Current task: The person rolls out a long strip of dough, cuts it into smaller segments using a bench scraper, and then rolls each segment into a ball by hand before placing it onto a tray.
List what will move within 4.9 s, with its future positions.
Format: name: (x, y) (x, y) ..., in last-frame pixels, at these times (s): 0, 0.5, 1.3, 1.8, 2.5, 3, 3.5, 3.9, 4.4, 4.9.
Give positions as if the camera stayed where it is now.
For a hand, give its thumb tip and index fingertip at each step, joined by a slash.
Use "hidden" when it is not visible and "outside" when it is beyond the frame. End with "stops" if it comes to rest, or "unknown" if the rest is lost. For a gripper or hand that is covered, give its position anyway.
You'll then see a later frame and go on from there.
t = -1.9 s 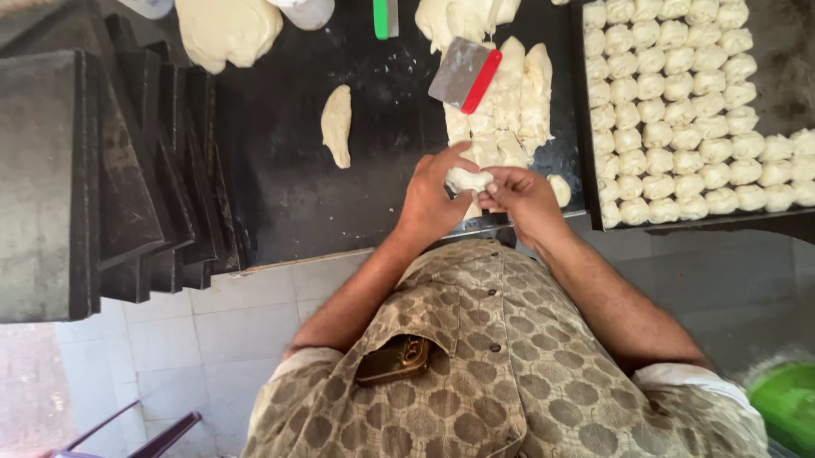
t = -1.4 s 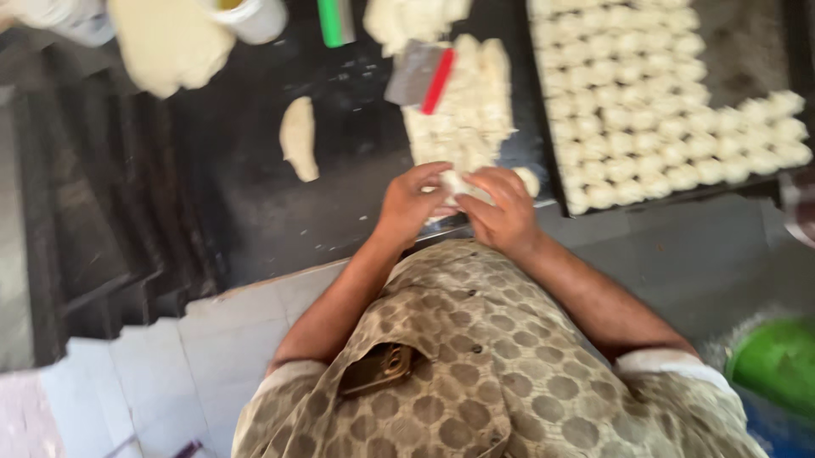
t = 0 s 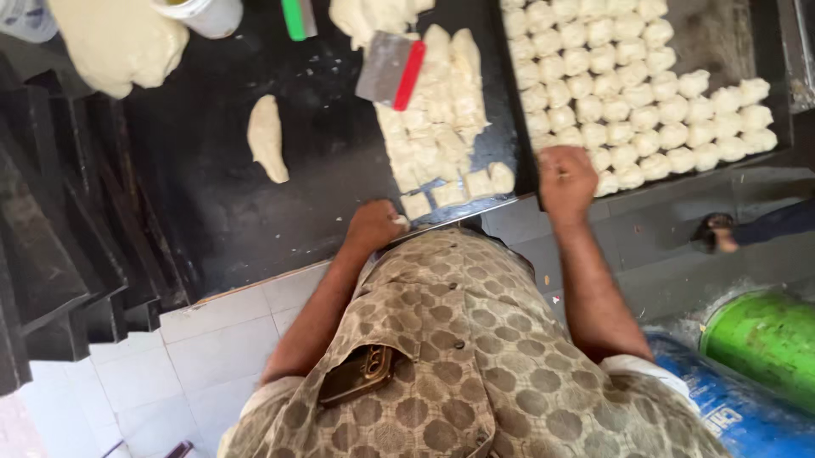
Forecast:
small dough ball: hidden (474, 133) (470, 136) (496, 191) (422, 190) (428, 201) (410, 198) (406, 186) (424, 191) (434, 199)
left hand: (404, 228)/(392, 218) (384, 206)/(378, 193) (392, 213)/(390, 198) (402, 203)/(400, 184) (421, 210)/(413, 181) (430, 215)/(438, 188) (407, 210)/(402, 190) (406, 198)/(401, 182) (418, 203)/(412, 183) (437, 199)/(440, 184)
right hand: (547, 155)/(546, 155) (470, 137)/(464, 131) (473, 147)/(469, 135) (513, 192)/(498, 179) (430, 186)/(430, 175) (433, 195)/(435, 165) (461, 164)/(458, 156) (479, 131)/(475, 131) (442, 191)/(432, 173) (436, 228)/(436, 206)

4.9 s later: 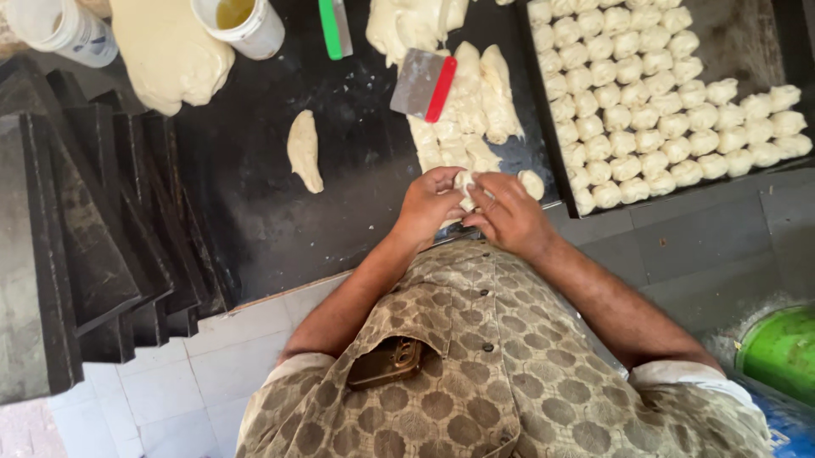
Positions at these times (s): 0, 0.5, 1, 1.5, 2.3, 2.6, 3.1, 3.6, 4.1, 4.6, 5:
small dough ball: (465, 188) (543, 174) (796, 95) (743, 83) stops
small dough ball: hidden hidden hidden hidden (500, 116) (487, 120) (481, 173) (453, 185) (461, 180) (449, 187) (422, 186)
left hand: (467, 188)/(469, 175) (472, 190)/(478, 176) (436, 204)/(434, 200) (459, 226)/(441, 226) (398, 225)/(392, 212) (414, 209)/(407, 195) (426, 198)/(415, 180) (444, 196)/(432, 164) (458, 186)/(460, 167) (445, 201)/(444, 184) (415, 195)/(419, 176)
right hand: (469, 213)/(470, 191) (542, 183)/(550, 158) outside (625, 158)/(630, 171) (494, 133)/(492, 131) (489, 136)/(486, 135) (496, 181)/(490, 162) (465, 186)/(455, 171) (473, 195)/(469, 182) (463, 180)/(461, 172) (503, 125)/(502, 121)

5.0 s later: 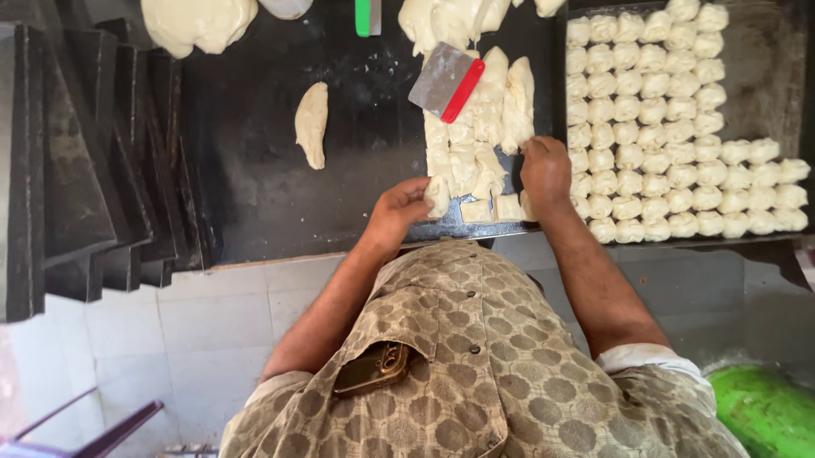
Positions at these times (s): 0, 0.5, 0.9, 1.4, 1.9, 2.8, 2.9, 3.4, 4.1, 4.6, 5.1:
small dough ball: (437, 196) (451, 189) (481, 211) (497, 207) outside (812, 153) stops
small dough ball: hidden hidden hidden hidden hidden hidden hidden (453, 213) (436, 198) (478, 207) (479, 210)
left hand: (429, 204)/(435, 184) (456, 202)/(447, 180) (479, 225)/(480, 202) (486, 220)/(496, 198) (455, 203)/(460, 194) (444, 196)/(447, 188) (445, 198)/(448, 191) (456, 214)/(456, 199) (444, 204)/(440, 186) (473, 217)/(476, 194) (469, 211)/(479, 192)
right hand: (528, 147)/(528, 143) (507, 179)/(503, 164) (497, 205)/(502, 194) (503, 226)/(513, 201) outside (510, 203)/(511, 199) (492, 209)/(499, 202) (489, 196)/(486, 188) (515, 174)/(514, 169) (490, 219)/(495, 197) (493, 226)/(494, 220)

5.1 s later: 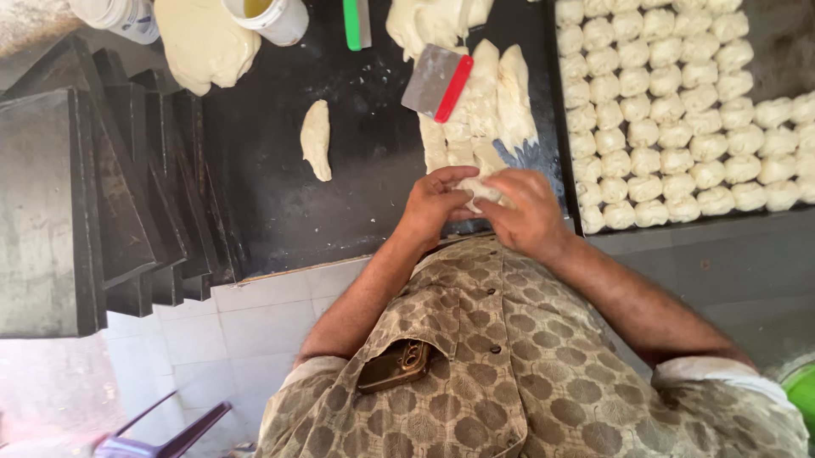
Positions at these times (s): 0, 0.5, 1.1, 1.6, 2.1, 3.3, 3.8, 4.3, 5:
small dough ball: (478, 192) (485, 188) (499, 190) outside (783, 77) stops
small dough ball: hidden hidden hidden hidden hidden (459, 193) (470, 193) (470, 194) (484, 189)
left hand: (465, 194)/(474, 174) (487, 196)/(484, 173) (479, 199)/(492, 194) (456, 189)/(460, 182) (463, 187)/(464, 177) (470, 193)/(472, 177) (490, 193)/(488, 171) (473, 193)/(478, 183) (485, 195)/(477, 166)
right hand: (483, 203)/(482, 197) (502, 188)/(504, 175) (506, 202)/(505, 175) outside (768, 114)/(767, 115) (468, 208)/(476, 193) (502, 179)/(486, 174) (496, 243)/(503, 235) (494, 181)/(500, 178)

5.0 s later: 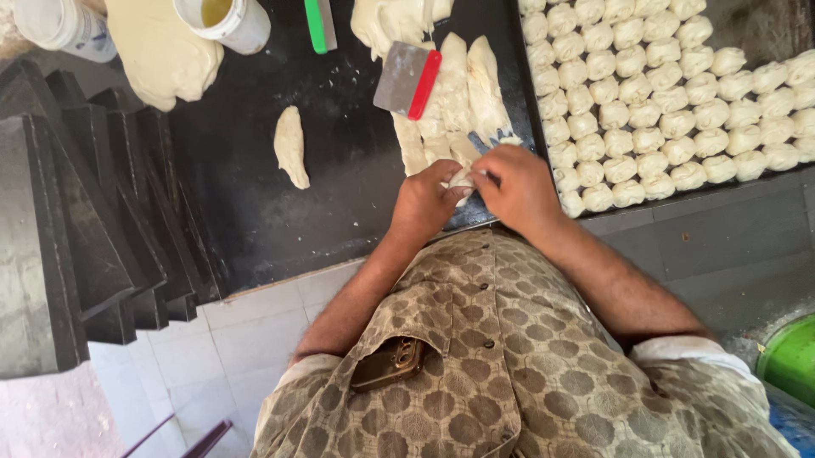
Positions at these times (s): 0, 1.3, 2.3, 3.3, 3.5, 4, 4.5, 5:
small dough ball: (462, 182) (789, 55) (781, 49) stops
left hand: (464, 190)/(455, 161) (463, 185)/(465, 178) (448, 181)/(452, 178) (455, 188)/(449, 173) (454, 187)/(448, 174) (473, 188)/(473, 171) (479, 180)/(470, 153) (458, 182)/(448, 190)
right hand: (472, 175)/(478, 171) outside (485, 186)/(481, 173) (523, 158)/(525, 158) (508, 176)/(501, 165) (479, 196)/(478, 182) (495, 173)/(482, 162) (554, 270)/(538, 262)

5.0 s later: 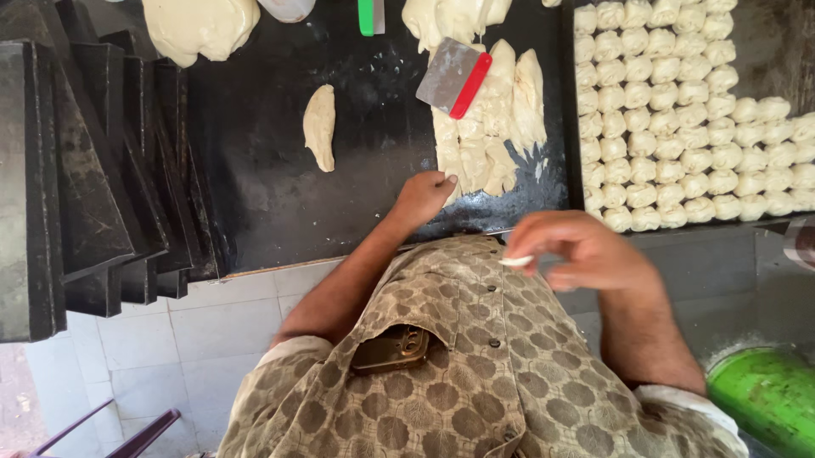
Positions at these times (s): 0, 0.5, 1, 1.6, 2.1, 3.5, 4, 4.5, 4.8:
small dough ball: (451, 184) (474, 187) (485, 181) (814, 132) outside hidden hidden hidden hidden
long dough strip: hidden hidden hidden hidden hidden (434, 78) (448, 191) (521, 220) (486, 205)
red-handled bench scraper: (453, 78) (453, 78) (453, 78) (453, 78) (453, 78) (506, 92) (514, 84) stops
left hand: (458, 184)/(447, 190) (470, 201)/(474, 157) (479, 185)/(484, 168) (460, 185)/(465, 176) (468, 180)/(470, 174) (380, 222)/(380, 216) (445, 204)/(422, 167) (441, 237)/(450, 219) (441, 224)/(439, 212)
right hand: (543, 273)/(528, 264) (490, 181)/(496, 178) (498, 197)/(497, 185) (802, 138)/outside outside (431, 74)/(449, 66) (435, 212)/(434, 169) (613, 217)/(619, 198) (569, 208)/(567, 190)

